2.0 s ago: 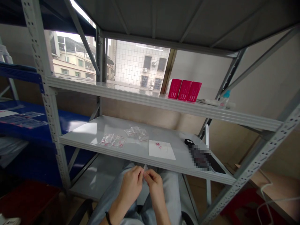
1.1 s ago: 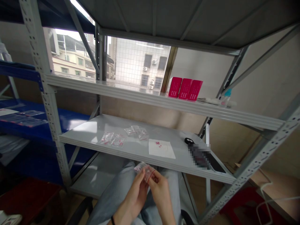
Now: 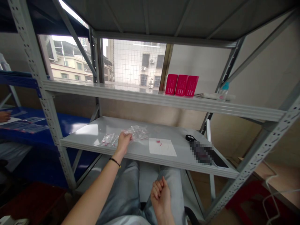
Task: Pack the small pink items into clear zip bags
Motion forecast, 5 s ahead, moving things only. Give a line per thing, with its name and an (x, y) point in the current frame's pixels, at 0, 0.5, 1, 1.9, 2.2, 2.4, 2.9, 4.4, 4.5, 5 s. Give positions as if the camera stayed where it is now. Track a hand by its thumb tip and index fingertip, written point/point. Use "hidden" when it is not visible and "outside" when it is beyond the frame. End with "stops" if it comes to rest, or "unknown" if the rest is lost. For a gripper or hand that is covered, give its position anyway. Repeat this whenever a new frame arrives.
clear zip bag: hidden hidden (122, 141) (118, 133) (116, 132) (123, 137) (138, 157) (143, 173) (141, 173) (143, 169)
left hand: (133, 135)/(130, 131) (127, 132)/(127, 127) (125, 142)/(124, 140) (120, 130)/(123, 129) (121, 129)/(122, 129) (125, 133)/(127, 134) (141, 151)/(141, 156) (139, 168)/(141, 174) (139, 169)/(140, 175) (150, 182)/(147, 196)
right hand: (162, 176)/(162, 187) (170, 135)/(171, 143) (157, 137)/(157, 139) (158, 136)/(157, 138) (158, 136)/(158, 138) (158, 134)/(158, 137) (149, 153)/(146, 158) (147, 170)/(146, 174) (147, 173)/(144, 177) (149, 174)/(145, 173)

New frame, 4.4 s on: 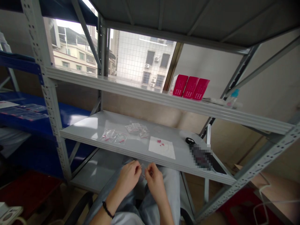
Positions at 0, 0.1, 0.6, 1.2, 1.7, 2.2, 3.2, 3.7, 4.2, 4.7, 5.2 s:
clear zip bag: (143, 173) (142, 173) (144, 169) (137, 168) (136, 160) (126, 125) hidden hidden hidden hidden hidden
clear zip bag: hidden hidden (120, 138) (120, 138) (120, 138) (120, 138) (123, 147) (136, 165) (142, 170) (148, 175) (144, 174)
left hand: (139, 167)/(140, 173) (139, 169)/(140, 175) (150, 183)/(146, 196) (144, 163)/(138, 157) (140, 155)/(139, 152) (126, 122)/(123, 119) (126, 147)/(128, 146) (132, 162)/(133, 162) (135, 169)/(134, 167) (149, 176)/(150, 184) (145, 175)/(147, 176)
right hand: (147, 170)/(146, 174) (147, 173)/(144, 176) (148, 175)/(145, 173) (149, 169)/(146, 167) (149, 172)/(147, 172) (168, 135)/(167, 142) (160, 137)/(160, 138) (142, 163)/(138, 168) unknown

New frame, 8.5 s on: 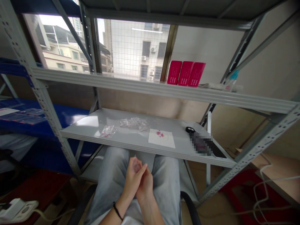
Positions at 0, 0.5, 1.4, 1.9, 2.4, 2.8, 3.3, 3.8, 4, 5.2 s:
clear zip bag: (109, 131) (109, 131) (110, 130) (109, 131) (113, 131) (138, 151) (142, 153) (140, 159) (138, 162) (139, 161)
left hand: (144, 165)/(143, 157) (133, 157)/(135, 155) (108, 130)/(108, 129) (110, 131)/(110, 132) (116, 127)/(118, 128) (134, 146)/(136, 147) (141, 156)/(144, 155) (138, 156)/(140, 163) (134, 159)/(135, 165) (143, 171)/(140, 182)
right hand: (143, 164)/(139, 164) (145, 165)/(141, 165) (161, 126)/(160, 132) (158, 129)/(158, 130) (158, 121)/(157, 120) (143, 151)/(144, 155) (141, 157)/(140, 159) (142, 158)/(142, 165) (141, 161)/(140, 164) (143, 167)/(140, 161)

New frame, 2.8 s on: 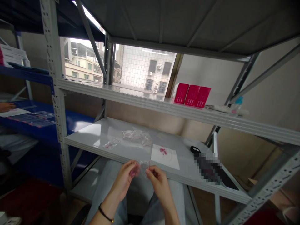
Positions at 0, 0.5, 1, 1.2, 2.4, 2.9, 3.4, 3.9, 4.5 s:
clear zip bag: (141, 168) (144, 172) (141, 178) (139, 182) (140, 181) (135, 178) (138, 176) (133, 132) hidden
left hand: (137, 162)/(138, 164) (144, 175)/(147, 174) (140, 175)/(141, 183) (135, 177)/(135, 184) (145, 194)/(140, 207) (143, 174)/(138, 167) (141, 169)/(140, 166) (133, 126)/(132, 125) (117, 142)/(116, 140)
right hand: (147, 169)/(146, 175) (144, 176)/(142, 178) (144, 177)/(143, 186) (143, 181)/(141, 184) (144, 188)/(141, 180) unknown

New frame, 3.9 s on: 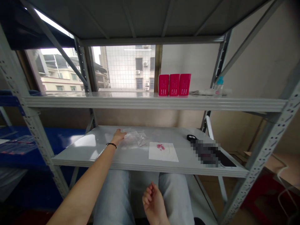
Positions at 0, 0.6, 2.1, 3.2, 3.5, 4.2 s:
clear zip bag: (105, 151) (107, 150) (147, 203) (145, 204) (144, 202) (144, 216)
left hand: (125, 129)/(124, 128) (110, 149)/(109, 147) (139, 198)/(140, 193) (147, 204)/(150, 207) (145, 200)/(147, 210) (142, 208)/(142, 217)
right hand: (153, 181)/(153, 188) (158, 139)/(157, 142) (149, 200)/(149, 207) (145, 208)/(146, 217) (145, 205)/(145, 215) (149, 215)/(144, 222)

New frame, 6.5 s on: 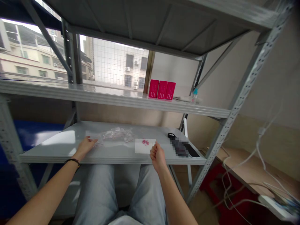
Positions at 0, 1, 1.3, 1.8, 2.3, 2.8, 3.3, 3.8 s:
left hand: (97, 139)/(93, 138) (135, 147)/(136, 148) (136, 149)/(139, 145) (139, 151)/(141, 145) (139, 151)/(141, 146) (139, 150)/(141, 145) (136, 146)/(139, 144) (126, 139)/(128, 141)
right hand: (156, 141)/(156, 150) (144, 136)/(143, 138) (144, 135)/(143, 138) (148, 131)/(147, 134) (147, 133)/(145, 134) (144, 136)/(143, 139) (146, 137)/(145, 140) (148, 136)/(147, 139)

